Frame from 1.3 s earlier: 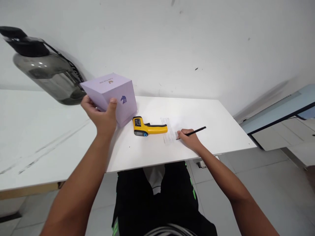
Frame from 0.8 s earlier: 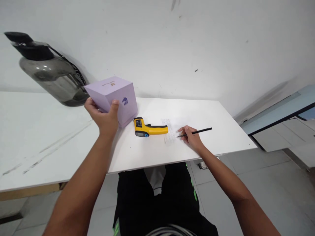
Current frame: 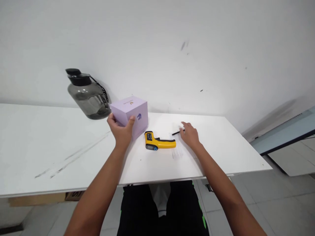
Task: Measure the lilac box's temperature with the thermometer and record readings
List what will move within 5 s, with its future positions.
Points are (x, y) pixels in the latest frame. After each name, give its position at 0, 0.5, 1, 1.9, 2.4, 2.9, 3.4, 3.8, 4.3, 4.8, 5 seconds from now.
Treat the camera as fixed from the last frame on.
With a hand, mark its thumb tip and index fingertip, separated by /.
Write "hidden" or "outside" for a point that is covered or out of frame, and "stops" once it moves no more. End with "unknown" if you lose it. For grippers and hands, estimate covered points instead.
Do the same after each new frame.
lilac box: (131, 117) (133, 116) (135, 118) (146, 124) (147, 124) (146, 123) (137, 118) stops
yellow infrared thermometer: (157, 142) (152, 143) (164, 130) (164, 132) (163, 132) (163, 132) (180, 123) (182, 123) stops
left hand: (133, 117)/(114, 113) (136, 119)/(117, 114) (136, 122)/(121, 117) (141, 122)/(132, 121) (144, 124)/(133, 121) (142, 123)/(133, 121) (140, 121)/(122, 118) (140, 121)/(122, 118) (143, 123)/(124, 117) stops
right hand: (181, 129)/(179, 122) (155, 155)/(154, 141) (159, 142)/(161, 139) (156, 142)/(160, 140) (156, 143)/(160, 142) (156, 141)/(158, 138) (169, 129)/(171, 126) stops

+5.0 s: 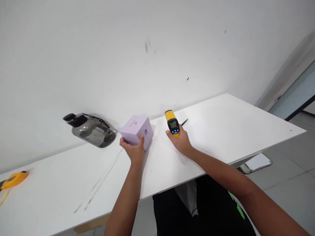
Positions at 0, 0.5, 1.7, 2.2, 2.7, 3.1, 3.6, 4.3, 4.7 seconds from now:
lilac box: (137, 132) (138, 132) (137, 131) (134, 131) (131, 131) stops
yellow infrared thermometer: (172, 123) (172, 123) (171, 124) (155, 147) (151, 149) stops
black pen: (184, 123) (184, 123) (184, 123) (184, 123) (184, 123) (181, 129) (204, 141) (205, 147) (204, 147)
left hand: (143, 135)/(125, 136) (143, 135)/(125, 135) (142, 135)/(125, 136) (138, 134)/(122, 137) (137, 133)/(120, 136) (156, 138)/(141, 130) (188, 154)/(181, 143) stops
right hand: (166, 131)/(170, 129) (167, 131)/(170, 129) (165, 133)/(170, 126) (161, 155)/(158, 144) (156, 154)/(153, 145) (185, 127)/(181, 128) (190, 138)/(196, 142) (188, 151)/(195, 157) (188, 151)/(197, 158)

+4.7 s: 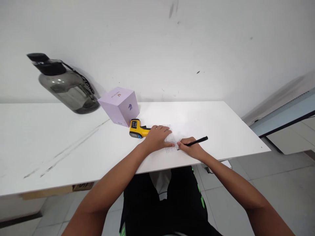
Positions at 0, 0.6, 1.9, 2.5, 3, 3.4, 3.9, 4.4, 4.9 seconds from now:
black pen: (193, 142) (193, 142) (190, 141) (187, 148) (178, 116) (181, 113) (181, 113) (185, 111) (185, 111)
left hand: (174, 145)/(171, 134) (174, 145)/(171, 134) (174, 145)/(171, 134) (175, 142)/(174, 135) (170, 141)/(170, 132) (167, 137)/(167, 123) (167, 138)/(168, 125) (168, 138)/(162, 135) (167, 138)/(162, 134)
right hand: (176, 143)/(183, 151) (177, 143)/(184, 150) (177, 141)/(185, 150) (181, 135)/(179, 138) (183, 118)/(181, 115) (183, 117)/(179, 116) (181, 119)/(178, 117) stops

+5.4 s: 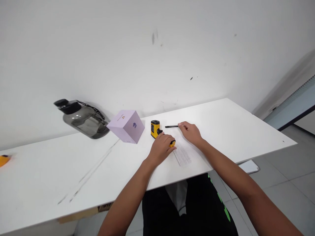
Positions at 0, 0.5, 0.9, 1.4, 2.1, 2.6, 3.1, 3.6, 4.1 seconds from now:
yellow infrared thermometer: (157, 132) (170, 131) (171, 125) (179, 124) (179, 125) (179, 125) (179, 125) (178, 123) (184, 120)
left hand: (175, 147)/(175, 141) (183, 152)/(183, 141) (181, 153)/(188, 148) (180, 148)/(180, 143) (175, 144)/(178, 141) (175, 144)/(178, 142) (175, 144)/(178, 141) (173, 142)/(173, 137) (131, 125)/(101, 128)
right hand: (178, 124)/(178, 128) (170, 128)/(173, 137) (171, 124)/(171, 135) (176, 121)/(177, 131) (176, 119)/(177, 129) (176, 120)/(178, 130) (176, 120)/(177, 130) (176, 122)/(177, 126) (185, 117)/(182, 119)

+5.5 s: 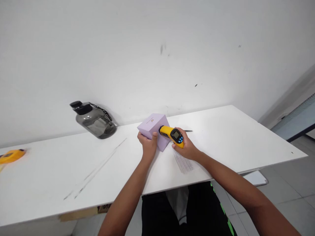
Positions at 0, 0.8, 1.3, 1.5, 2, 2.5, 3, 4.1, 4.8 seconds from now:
lilac box: (155, 130) (155, 131) (154, 131) (154, 131) (154, 130) (153, 131) (154, 131) (145, 128) (147, 128)
yellow infrared thermometer: (173, 135) (172, 136) (172, 136) (172, 136) (172, 136) (172, 136) (182, 129) (188, 123) (187, 124)
left hand: (155, 131)/(143, 131) (153, 131)/(144, 130) (153, 131)/(144, 130) (153, 131)/(144, 130) (152, 130)/(143, 130) (151, 129)/(143, 129) (150, 128)/(143, 129) (150, 128)/(132, 128) (154, 128)/(135, 128)
right hand: (171, 146)/(173, 128) (171, 147)/(171, 132) (170, 147)/(171, 131) (170, 147)/(171, 131) (170, 147)/(171, 131) (170, 146)/(171, 131) (177, 137)/(183, 123) (182, 132)/(191, 117) (181, 132)/(190, 117)

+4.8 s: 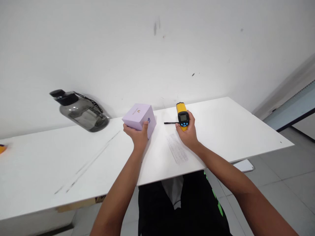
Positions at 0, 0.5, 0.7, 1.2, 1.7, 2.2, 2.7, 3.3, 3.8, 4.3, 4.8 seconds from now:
lilac box: (140, 120) (140, 120) (140, 120) (140, 120) (140, 119) (141, 119) (141, 119) (141, 119) (135, 120) (132, 120) (132, 120)
yellow infrared thermometer: (183, 116) (182, 116) (182, 116) (182, 117) (182, 117) (181, 117) (181, 117) (181, 117) (162, 129) (152, 130) (152, 134)
left hand: (148, 120)/(127, 120) (148, 121)/(127, 120) (148, 121)/(127, 120) (148, 121)/(127, 120) (147, 121)/(127, 120) (147, 121)/(128, 120) (147, 121)/(128, 119) (148, 121)/(128, 119) (142, 120)/(118, 121) (166, 139)/(155, 126) (182, 154)/(177, 144)
right hand: (177, 124)/(186, 109) (176, 125)/(185, 110) (176, 125)/(185, 110) (176, 125)/(184, 110) (176, 125)/(184, 111) (176, 126)/(184, 111) (176, 126)/(184, 111) (176, 125)/(184, 111) (169, 135)/(161, 129) (157, 136)/(153, 140) (165, 126)/(153, 121)

